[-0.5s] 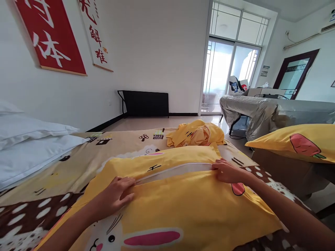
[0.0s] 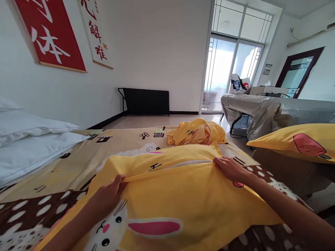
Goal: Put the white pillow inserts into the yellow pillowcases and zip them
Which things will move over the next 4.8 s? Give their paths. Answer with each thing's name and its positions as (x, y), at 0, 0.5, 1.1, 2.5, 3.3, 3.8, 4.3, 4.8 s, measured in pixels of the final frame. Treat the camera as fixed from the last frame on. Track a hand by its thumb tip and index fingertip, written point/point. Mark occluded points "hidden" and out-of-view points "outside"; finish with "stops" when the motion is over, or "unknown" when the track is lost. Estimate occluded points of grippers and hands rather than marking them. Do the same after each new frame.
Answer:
yellow rabbit-print pillowcase with white insert: (165, 197) (164, 193) (159, 197) (171, 180) (176, 180) stops
left hand: (126, 181)/(126, 182) (122, 186)/(120, 186) (106, 201)/(115, 193) (203, 169)/(204, 164) (215, 165)/(218, 167) (218, 163)/(216, 168) (216, 165)/(214, 170) (218, 163)/(216, 164)
right hand: (216, 164)/(217, 167) (212, 161)/(212, 162) (220, 169)/(217, 169) (224, 162)/(223, 164) (226, 164)/(226, 164) (222, 164)/(223, 165) (222, 166)/(221, 165) (222, 163)/(222, 162)

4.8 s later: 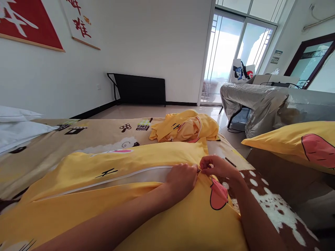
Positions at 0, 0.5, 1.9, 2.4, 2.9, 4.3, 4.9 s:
yellow rabbit-print pillowcase with white insert: (127, 201) (126, 201) (128, 202) (130, 203) (131, 208) (123, 230) (125, 232)
left hand: (196, 173)/(195, 174) (197, 171)/(196, 173) (177, 172)/(177, 175) (177, 171)/(180, 173) (161, 172)/(159, 176) (114, 188)/(117, 193) (76, 200)/(80, 207)
right hand: (202, 173)/(203, 172) (203, 173)/(203, 171) (197, 175)/(195, 175) (185, 173)/(185, 173) (190, 175)/(189, 178) (127, 190)/(128, 191) (99, 200)/(101, 199)

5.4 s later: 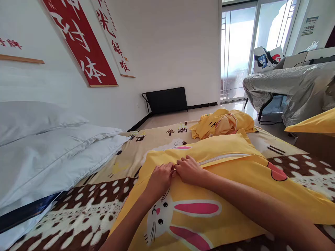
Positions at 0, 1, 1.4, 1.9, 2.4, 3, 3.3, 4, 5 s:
yellow rabbit-print pillowcase with white insert: (212, 185) (213, 186) (212, 187) (212, 187) (212, 187) (208, 187) (204, 186) (200, 185) (201, 185)
left hand: (173, 168)/(174, 174) (158, 174)/(159, 179) (159, 173)/(159, 179) (155, 176)/(150, 179) (154, 174)/(151, 177) (159, 178)/(159, 180) (158, 172)/(158, 177) (156, 175)/(155, 176) (157, 175)/(158, 179)
right hand: (178, 171)/(179, 172) (169, 176)/(168, 174) (165, 176)/(165, 176) (165, 179)/(164, 178) (165, 178)/(165, 179) (190, 173)/(192, 175) (218, 159)/(218, 163) (237, 155)/(240, 157) (235, 160)/(233, 162)

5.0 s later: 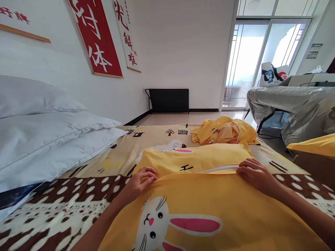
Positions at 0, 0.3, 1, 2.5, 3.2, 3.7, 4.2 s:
yellow rabbit-print pillowcase with white insert: (202, 195) (202, 195) (202, 195) (198, 191) (200, 188) (194, 186) (197, 182)
left hand: (155, 178)/(155, 182) (154, 180)/(153, 184) (155, 175)/(153, 180) (161, 188)/(164, 174) (195, 147)/(193, 147) unknown
right hand: (240, 172)/(237, 174) (240, 172)/(237, 174) (239, 171)/(237, 174) (248, 182)/(240, 166) (202, 143)/(200, 145) (231, 148)/(228, 149) (235, 143)/(233, 145)

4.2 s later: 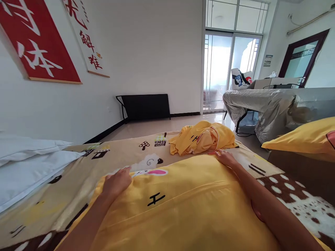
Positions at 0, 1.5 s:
left hand: (134, 173)/(135, 168) (162, 181)/(162, 167)
right hand: (215, 152)/(214, 153) (201, 172)/(196, 160)

